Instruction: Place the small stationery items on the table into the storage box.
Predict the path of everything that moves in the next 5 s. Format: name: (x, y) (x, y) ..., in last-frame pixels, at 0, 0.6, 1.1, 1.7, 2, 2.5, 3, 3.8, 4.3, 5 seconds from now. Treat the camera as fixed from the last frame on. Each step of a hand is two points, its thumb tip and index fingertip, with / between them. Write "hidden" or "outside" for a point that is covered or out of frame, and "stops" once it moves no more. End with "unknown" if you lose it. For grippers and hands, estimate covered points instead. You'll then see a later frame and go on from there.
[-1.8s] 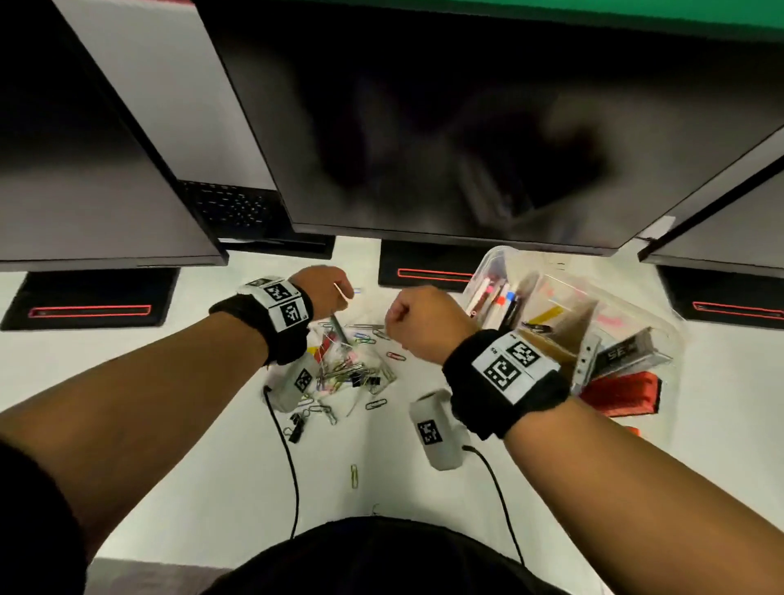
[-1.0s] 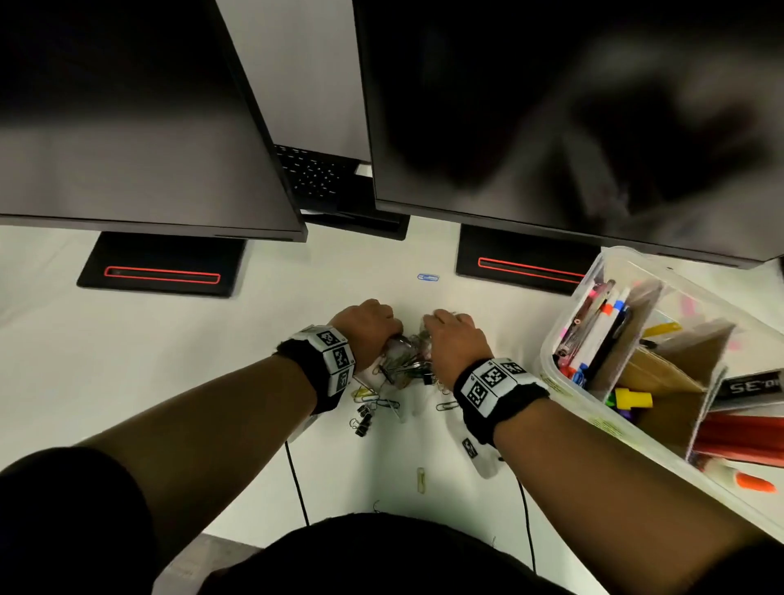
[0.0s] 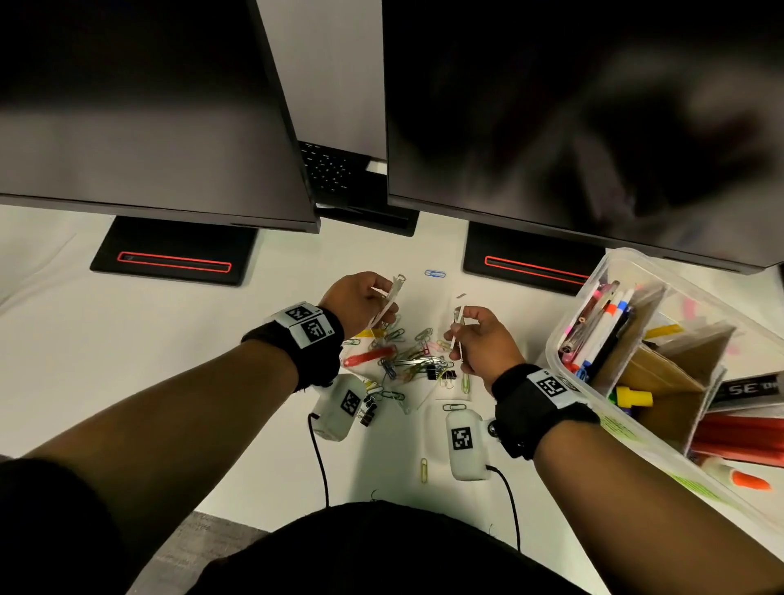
red fastener strip: (370, 356) (370, 356) (370, 356) (383, 334) (387, 350) (363, 363) (432, 326) (718, 288) hidden hidden
silver metal fastener strip: (388, 299) (349, 316) (319, 311) (331, 307) (337, 306) (346, 305) (357, 304) (634, 295) (678, 319) hidden
silver metal fastener strip: (458, 331) (440, 345) (389, 324) hidden hidden hidden (415, 319) (700, 293) hidden hidden
left hand: (379, 301)/(393, 297) (334, 333)/(357, 302) (343, 323)/(334, 324) (330, 319)/(328, 312) (340, 329)/(332, 320) (332, 337)/(332, 332) (350, 318)/(341, 321) (630, 317)/(614, 316) (669, 326)/(651, 327) (688, 349)/(724, 317)
right hand: (455, 325)/(454, 315) (433, 344)/(415, 327) (378, 338)/(382, 330) (397, 335)/(398, 328) (389, 358)/(390, 348) (371, 365)/(371, 362) (422, 332)/(433, 344) (693, 296)/(687, 301) (721, 320)/(710, 319) (732, 358)/(706, 363)

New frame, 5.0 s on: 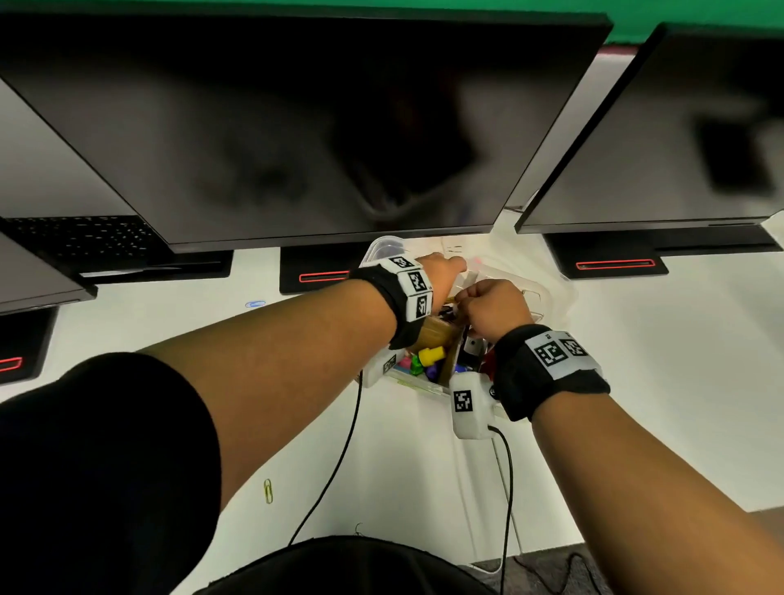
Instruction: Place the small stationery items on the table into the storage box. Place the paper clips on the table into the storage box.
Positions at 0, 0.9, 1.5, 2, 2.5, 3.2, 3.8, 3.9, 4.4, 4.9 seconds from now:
bunch of colored paper clips: (218, 403) (218, 403) (274, 377) (262, 393) stops
left hand: (440, 300)/(462, 269) (193, 395)/(216, 385) (242, 399)/(251, 384) (199, 370)/(215, 361) (172, 369)/(189, 369) (186, 378)/(210, 363) (196, 371)/(200, 383) (197, 374)/(201, 387) (200, 345)/(207, 356) (149, 379)/(158, 377)
right hand: (464, 297)/(455, 307) (292, 396)/(279, 393) (301, 407)/(309, 410) (295, 380)/(299, 390) (318, 377)/(325, 359) (215, 360)/(223, 368) (245, 343)/(236, 350) (243, 342)/(235, 347) (226, 376)/(217, 379) (250, 387)/(253, 385)

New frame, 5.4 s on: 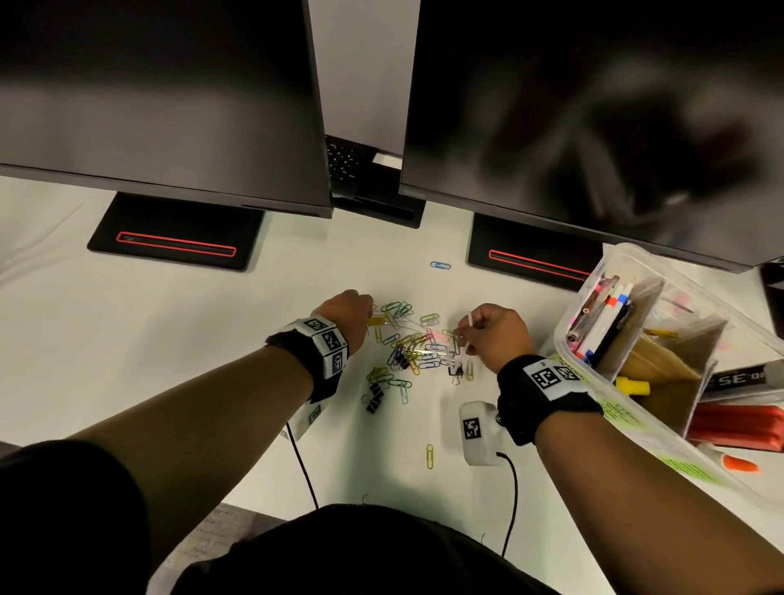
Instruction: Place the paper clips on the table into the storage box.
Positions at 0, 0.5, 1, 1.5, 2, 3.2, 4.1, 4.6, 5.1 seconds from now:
yellow fastener strip: (377, 321) (384, 318) (400, 309) (418, 299) (438, 287) (697, 289) hidden hidden hidden
shiny metal fastener bar: (426, 353) (427, 351) (450, 342) (515, 317) (559, 322) hidden hidden hidden hidden
yellow paper clip: (430, 456) (430, 456) (430, 456) (430, 456) (430, 456) (430, 456) (430, 456) (430, 453) (445, 378)
left hand: (364, 321)/(365, 316) (371, 322)/(379, 317) (403, 323)/(396, 324) (405, 326)/(399, 330) (436, 296)/(434, 307) (698, 311)/(702, 290) (447, 321)/(448, 306) (385, 418)/(379, 386) (385, 359)/(386, 346)
right hand: (467, 332)/(463, 332) (450, 349)/(446, 350) (475, 348)/(464, 344) (546, 311)/(529, 306) (592, 313)/(575, 311) (724, 307)/(707, 294) (523, 323)/(510, 319) (425, 474)/(426, 437) (452, 363)/(456, 355)

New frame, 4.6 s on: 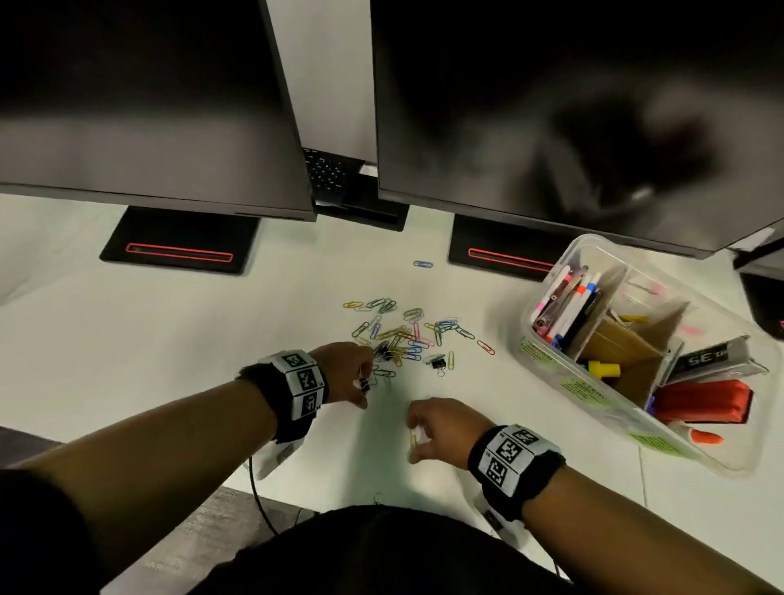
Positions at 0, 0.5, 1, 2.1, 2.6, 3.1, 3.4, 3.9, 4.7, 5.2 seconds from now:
bunch of colored paper clips: (404, 340) (403, 343) (399, 345) (405, 358) (415, 365) (416, 350) (432, 341) (463, 309) (624, 321) (624, 321)
yellow paper clip: (413, 438) (428, 367) hidden hidden hidden hidden hidden hidden hidden hidden
left hand: (369, 404)/(365, 375) (370, 350)/(370, 338) (383, 349)/(380, 314) (390, 381)/(385, 317) (404, 372)/(406, 352) (407, 350)/(411, 340) (415, 332)/(420, 323) (465, 298)/(471, 286) (652, 308)/(658, 281) (495, 266)/(505, 262)
right hand: (407, 456)/(409, 423) (433, 352)/(437, 346) (416, 323)/(425, 299) (412, 391)/(433, 325) (432, 368)/(426, 356) (425, 357)/(428, 347) (455, 345)/(454, 341) (478, 336)/(479, 336) (661, 312)/(660, 301) (545, 294)/(536, 296)

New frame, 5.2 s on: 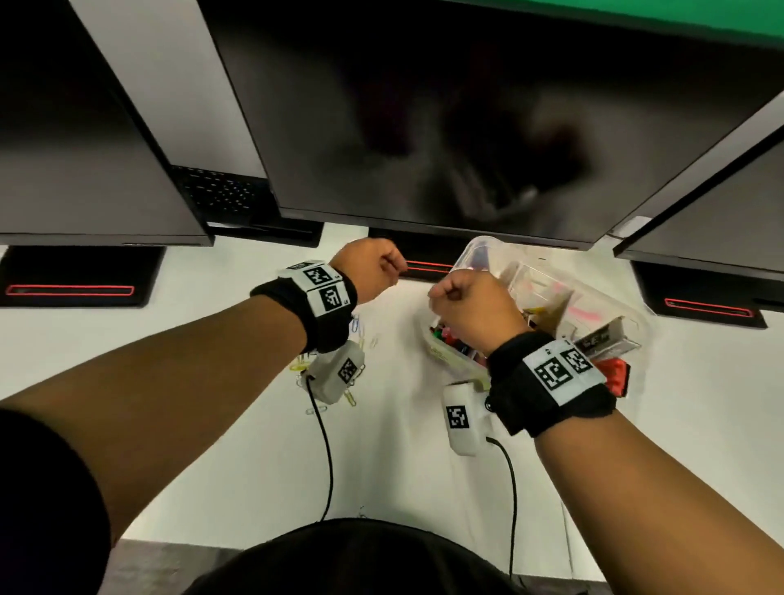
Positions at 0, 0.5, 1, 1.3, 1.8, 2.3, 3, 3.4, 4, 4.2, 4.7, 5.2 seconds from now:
small bunch of colored paper clips: (331, 362) (331, 362) (319, 344) (302, 344) (327, 367) (330, 370) (336, 373) (340, 351) (465, 285) (533, 280) (512, 310) (512, 310)
left hand: (391, 275)/(401, 269) (304, 413)/(284, 324) (314, 351)/(318, 322) (285, 349)/(282, 322) (328, 408)/(304, 335) (329, 396)/(318, 345) (320, 373)/(328, 370) (324, 343)/(334, 339) (454, 279)/(465, 272) (524, 270)/(534, 263) (501, 281)/(524, 272) (344, 330)/(353, 318)
right hand: (432, 297)/(424, 299) (348, 413)/(370, 341) (332, 347)/(340, 322) (339, 345)/(340, 311) (370, 358)/(363, 314) (339, 392)/(350, 338) (348, 378)/(345, 372) (354, 363)/(351, 355) (475, 305)/(467, 299) (537, 300)/(530, 295) (559, 315)/(539, 303) (393, 331)/(380, 327)

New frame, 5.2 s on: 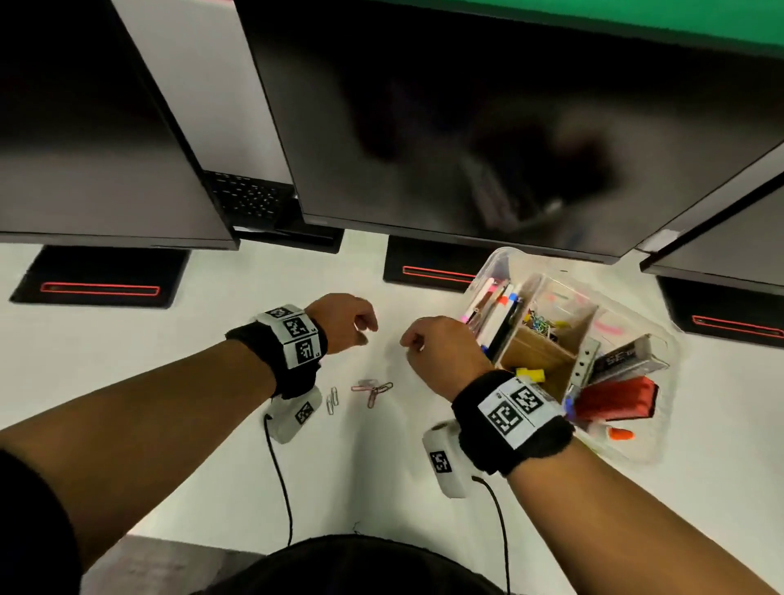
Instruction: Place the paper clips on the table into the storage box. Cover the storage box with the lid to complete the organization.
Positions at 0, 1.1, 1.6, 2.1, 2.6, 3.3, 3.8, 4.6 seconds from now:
clear storage box: (566, 356) (566, 356) (566, 356) (566, 356) (566, 356) (515, 353) (438, 359) (440, 357)
clear plastic lid: hidden hidden hidden hidden hidden (640, 313) (613, 320) (617, 316)
red and pink paper clips: (372, 390) (362, 404) (377, 401) (547, 321) hidden hidden hidden hidden
silver paper clips: (332, 400) (337, 398) (419, 355) (528, 298) hidden hidden hidden hidden
left hand: (365, 337)/(373, 326) (335, 392)/(337, 394) (344, 387)/(348, 386) (520, 296)/(526, 294) (533, 291)/(544, 286) (433, 311)/(437, 283) (343, 326)/(341, 279) (368, 312)/(367, 259)
right hand: (415, 341)/(401, 336) (376, 397)/(370, 396) (384, 398)/(385, 399) (560, 328)/(557, 328) (581, 316)/(577, 313) (623, 394)/(610, 374) (586, 374)/(593, 358) (725, 339)/(700, 310)

